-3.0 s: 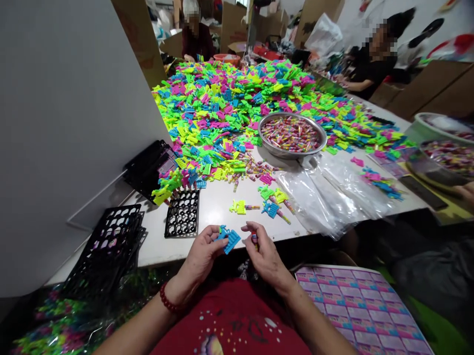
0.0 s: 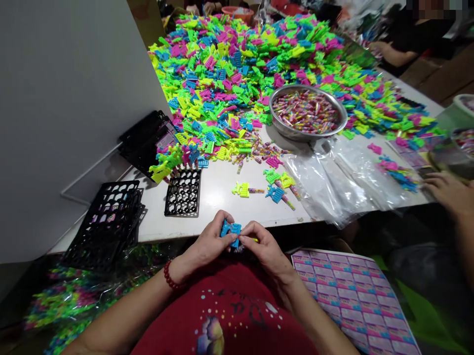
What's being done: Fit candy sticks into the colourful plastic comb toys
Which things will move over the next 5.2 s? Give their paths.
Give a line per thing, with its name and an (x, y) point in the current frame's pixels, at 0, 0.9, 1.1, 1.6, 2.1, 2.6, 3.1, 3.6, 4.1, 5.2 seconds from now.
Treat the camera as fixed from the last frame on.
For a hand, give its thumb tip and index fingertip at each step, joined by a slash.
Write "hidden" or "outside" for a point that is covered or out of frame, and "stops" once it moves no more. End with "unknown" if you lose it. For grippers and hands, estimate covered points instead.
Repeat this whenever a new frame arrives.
blue plastic comb toy: (231, 232) hidden hidden (278, 183) (278, 183) (278, 183) (278, 183) (278, 183) (278, 183) hidden
yellow plastic comb toy: hidden hidden hidden (231, 165) (228, 218) (230, 223) (231, 227) (232, 227) (237, 230) (285, 178)
candy stick: hidden hidden hidden (260, 192) (244, 224) (244, 230) (245, 232) (246, 233) (251, 236) hidden
left hand: (240, 235)/(234, 226) (229, 156)/(227, 155) (235, 156)/(228, 153) (232, 164)/(230, 166) (235, 223)/(231, 213) (238, 231)/(230, 221) (239, 233)/(233, 226) (242, 230)/(233, 225) (246, 233)/(236, 230) (232, 189)/(233, 187)
right hand: (241, 238)/(243, 241) (257, 161)/(256, 160) (259, 164)/(254, 165) (263, 195)/(255, 192) (246, 228)/(238, 222) (245, 232)/(239, 227) (245, 235)/(245, 229) (248, 232)/(245, 229) (251, 236)/(252, 236) (248, 168)/(247, 167)

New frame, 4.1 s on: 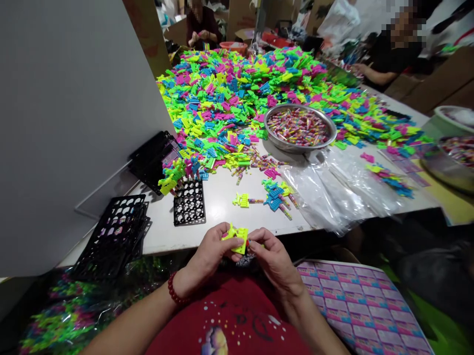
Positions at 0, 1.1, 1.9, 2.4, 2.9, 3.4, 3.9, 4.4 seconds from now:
yellow plastic comb toy: (238, 239) (282, 187) stops
green plastic comb toy: hidden hidden hidden (238, 172) (230, 230) (226, 240) (225, 246) (228, 251)
candy stick: hidden hidden (252, 199) (256, 213) (243, 230) (239, 240) (238, 247) (241, 253)
left hand: (246, 240)/(237, 238) (233, 199)/(233, 197) (227, 170)/(226, 168) (238, 176)/(236, 171) (229, 239)/(227, 220) (231, 239)/(224, 232) (232, 244)/(225, 237) (236, 249)/(229, 243)
right hand: (250, 243)/(251, 244) (247, 179)/(246, 178) (253, 199)/(246, 196) (257, 214)/(250, 209) (245, 231)/(241, 227) (240, 240)/(236, 238) (239, 248)/(237, 246) (241, 253)/(242, 253)

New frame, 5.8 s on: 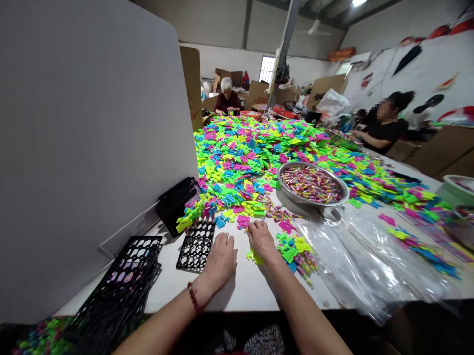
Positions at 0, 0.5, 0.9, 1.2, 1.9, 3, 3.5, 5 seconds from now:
blue plastic comb toy: (220, 222) (230, 227) (239, 231) (243, 261) (241, 294) (242, 298) (245, 302) (298, 245)
candy stick: hidden (269, 242) (282, 240) (267, 284) (255, 295) (256, 304) (261, 310) hidden
left hand: (232, 249)/(235, 244) (242, 225)/(238, 223) (236, 228)/(235, 219) (242, 269)/(235, 250) (246, 299)/(238, 286) (251, 301)/(241, 293) (257, 306)/(246, 297) (247, 225)/(245, 226)
right hand: (250, 232)/(247, 228) (266, 237)/(264, 241) (282, 243)/(278, 239) (260, 290)/(266, 277) (258, 300)/(249, 295) (258, 307)/(256, 303) (261, 310)/(263, 312) (268, 268)/(271, 267)

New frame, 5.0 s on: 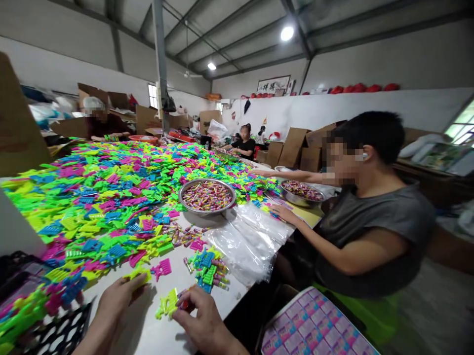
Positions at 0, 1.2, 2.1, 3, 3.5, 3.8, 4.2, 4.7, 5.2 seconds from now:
yellow plastic comb toy: (139, 275) outside outside outside outside outside outside stops
candy stick: (184, 305) outside outside outside outside outside outside outside outside
left hand: (144, 277)/(141, 280) outside outside outside outside outside outside outside outside
right hand: (172, 315)/(176, 311) outside outside outside outside outside outside outside outside

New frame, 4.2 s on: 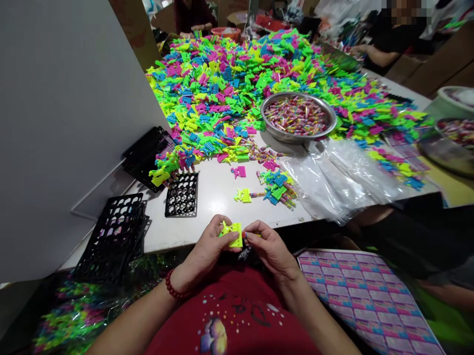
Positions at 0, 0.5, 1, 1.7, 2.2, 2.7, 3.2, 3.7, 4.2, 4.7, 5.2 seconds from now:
yellow plastic comb toy: (233, 234) (234, 234) (234, 235) (237, 238) (239, 238) (280, 186) (286, 184) stops
candy stick: (248, 235) (250, 235) (251, 236) (257, 239) (257, 243) (295, 193) hidden hidden hidden hidden hidden
pink plastic comb toy: (238, 172) (238, 172) (238, 172) (238, 172) (238, 172) (238, 172) (239, 170) (239, 173) (241, 216) (231, 230) (220, 239)
candy stick: hidden hidden hidden hidden hidden hidden hidden (262, 176) (256, 215) (246, 230) (233, 240)
left hand: (239, 232)/(230, 226) (242, 233)/(230, 226) (243, 234)/(231, 227) (247, 238)/(235, 231) (250, 239)/(238, 231) (232, 214)/(228, 214) (241, 172)/(237, 171) (240, 176)/(238, 174) (237, 214)/(232, 202) (238, 231)/(231, 224) (226, 236)/(222, 235)
right hand: (247, 236)/(247, 233) (248, 236)/(249, 234) (249, 237)/(251, 236) (253, 241)/(255, 241) (252, 242)/(254, 245) (286, 193)/(286, 190) (256, 176)/(254, 177) (256, 175)/(254, 175) (240, 213)/(245, 206) (249, 228)/(241, 222) (235, 240)/(230, 238)

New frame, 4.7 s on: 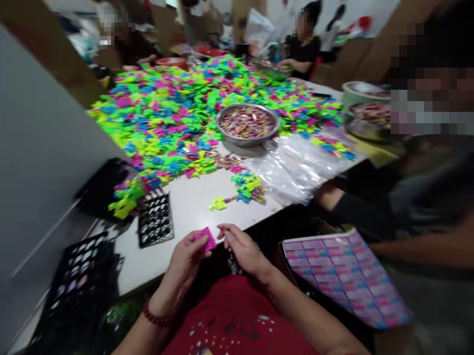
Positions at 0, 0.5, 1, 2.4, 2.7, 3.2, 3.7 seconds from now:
pink plastic comb toy: (206, 239) (188, 253) (185, 259) (182, 264) (183, 264) (184, 268) (182, 271)
candy stick: (221, 235) (209, 248) (208, 254) (207, 259) (208, 258) (211, 261) (212, 265)
left hand: (211, 237)/(206, 234) (200, 245)/(198, 247) (200, 251)/(199, 253) (197, 254)/(196, 254) (199, 254)/(197, 254) (202, 260)/(200, 258) (203, 262)/(200, 262)
right hand: (223, 231)/(216, 228) (210, 247)/(207, 247) (206, 255)/(207, 255) (207, 257)/(207, 257) (207, 258)/(207, 258) (208, 264)/(211, 264) (207, 269)/(210, 270)

